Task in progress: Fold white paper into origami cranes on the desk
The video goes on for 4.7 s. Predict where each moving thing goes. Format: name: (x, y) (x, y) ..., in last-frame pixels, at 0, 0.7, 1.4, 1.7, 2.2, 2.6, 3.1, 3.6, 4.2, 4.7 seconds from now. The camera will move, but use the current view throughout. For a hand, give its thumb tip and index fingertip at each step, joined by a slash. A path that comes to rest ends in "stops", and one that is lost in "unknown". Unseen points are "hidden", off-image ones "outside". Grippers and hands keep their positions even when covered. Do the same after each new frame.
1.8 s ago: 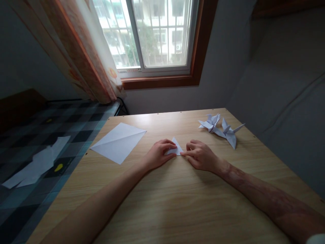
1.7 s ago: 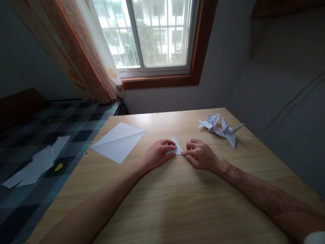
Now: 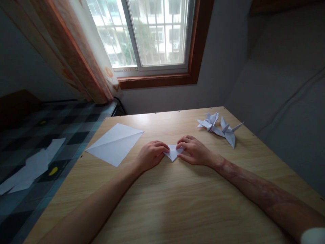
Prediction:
left hand: (164, 152)/(170, 154) (167, 154)/(169, 154) (167, 156)/(175, 147) (167, 155)/(174, 146) (174, 162)/(173, 147) (174, 162)/(173, 147) (174, 162)/(173, 147) (174, 160)/(173, 149) (172, 155)/(171, 152) (168, 155)/(167, 153)
right hand: (179, 156)/(177, 151) (179, 156)/(182, 155) (183, 146)/(180, 146) (183, 153)/(178, 148) (181, 152)/(179, 144) (183, 146)/(179, 145) (182, 146)/(180, 146) (182, 148)/(184, 152) (182, 144)/(184, 150) (179, 157)/(170, 148)

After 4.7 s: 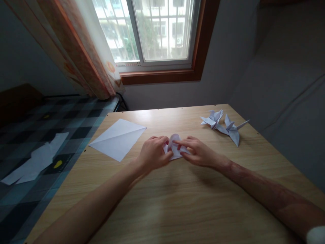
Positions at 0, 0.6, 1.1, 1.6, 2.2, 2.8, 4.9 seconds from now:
partly folded white origami paper: (175, 147) (168, 144) (167, 146) stops
left hand: (170, 151)/(169, 149) (162, 139)/(162, 140) (163, 143)/(161, 142) (162, 155)/(160, 153) (162, 162)/(158, 160) (160, 149)/(161, 150) unknown
right hand: (182, 153)/(172, 145) (181, 158)/(170, 156) (181, 159)/(169, 157) (180, 159)/(169, 156) (181, 160)/(169, 157) (181, 159)/(169, 156) (174, 169)/(163, 152)

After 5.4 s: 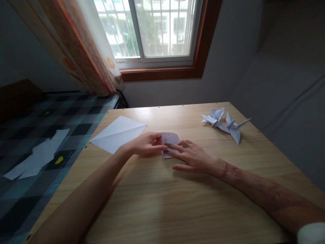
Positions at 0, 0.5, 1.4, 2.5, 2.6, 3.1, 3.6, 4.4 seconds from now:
right hand: (173, 169)/(164, 153) (174, 171)/(163, 153) (173, 172)/(161, 154) (174, 170)/(166, 154) (174, 170)/(167, 154) (174, 170)/(166, 153) (173, 174)/(166, 154) (173, 178)/(165, 154)

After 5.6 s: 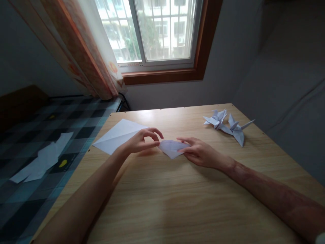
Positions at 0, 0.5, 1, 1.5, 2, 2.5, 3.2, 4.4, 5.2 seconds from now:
partly folded white origami paper: (172, 148) (173, 149) (172, 149) (171, 150) (170, 149) (171, 148) (170, 148) (169, 148) (173, 139)
left hand: (162, 144)/(159, 148) (162, 153)/(161, 153) (157, 153)/(156, 152) (153, 153)/(152, 151) (149, 151)/(150, 150) (152, 144)/(152, 146) (156, 150)/(155, 149) (148, 145)/(148, 146) (171, 151)/(171, 145)
right hand: (186, 154)/(177, 154) (186, 150)/(180, 152) (186, 151)/(181, 151) (186, 150)/(181, 149) (186, 150)/(180, 150) (186, 150)/(180, 150) (186, 150)/(180, 150) (186, 149)/(184, 151) (188, 145)/(189, 149)

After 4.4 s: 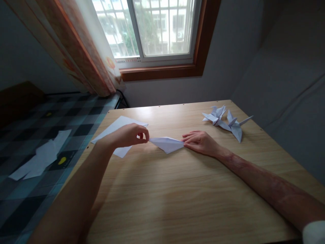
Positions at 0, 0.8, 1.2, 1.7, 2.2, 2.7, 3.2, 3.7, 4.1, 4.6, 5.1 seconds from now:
partly folded white origami paper: (168, 144) (172, 136) (172, 133) (174, 131) (172, 132) (173, 133) (175, 133) (179, 134) (182, 139) stops
left hand: (146, 142)/(146, 143) (170, 147)/(170, 141) (170, 141)/(167, 143) (171, 140)/(169, 140) (170, 139)/(168, 140) (166, 136)/(164, 139) (171, 144)/(171, 143) (172, 148)/(176, 144) (169, 151)/(177, 149) (173, 152)/(178, 148) (172, 149)/(180, 146)
right hand: (185, 145)/(182, 147) (186, 141)/(187, 145) (185, 142)/(188, 146) (185, 143)/(188, 146) (184, 147)/(183, 146) (181, 156)/(175, 152) (182, 155)/(175, 151) (186, 144)/(181, 144) (190, 133)/(190, 122) (190, 133)/(189, 129) (191, 142)/(190, 138)

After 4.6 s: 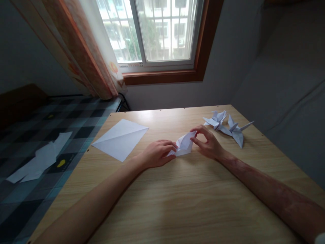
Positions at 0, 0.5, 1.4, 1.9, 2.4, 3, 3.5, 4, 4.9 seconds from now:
partly folded white origami paper: (184, 144) (184, 146) (186, 147) (183, 150) (183, 150) (183, 150) (183, 150) (181, 151) (179, 153)
left hand: (175, 157)/(179, 152) (174, 153)/(181, 150) (174, 155)/(180, 154) (169, 155)/(174, 158) (169, 155)/(175, 158) (170, 156)/(180, 154) (171, 156)/(182, 151) (169, 151)/(177, 151) (176, 152)/(174, 152)
right hand: (191, 138)/(191, 133) (192, 147)/(191, 143) (195, 146)/(193, 142) (195, 148)/(192, 150) (198, 146)/(194, 150) (199, 146)/(199, 144) (192, 148)/(190, 144) (190, 155)/(185, 149) (187, 155)/(182, 155)

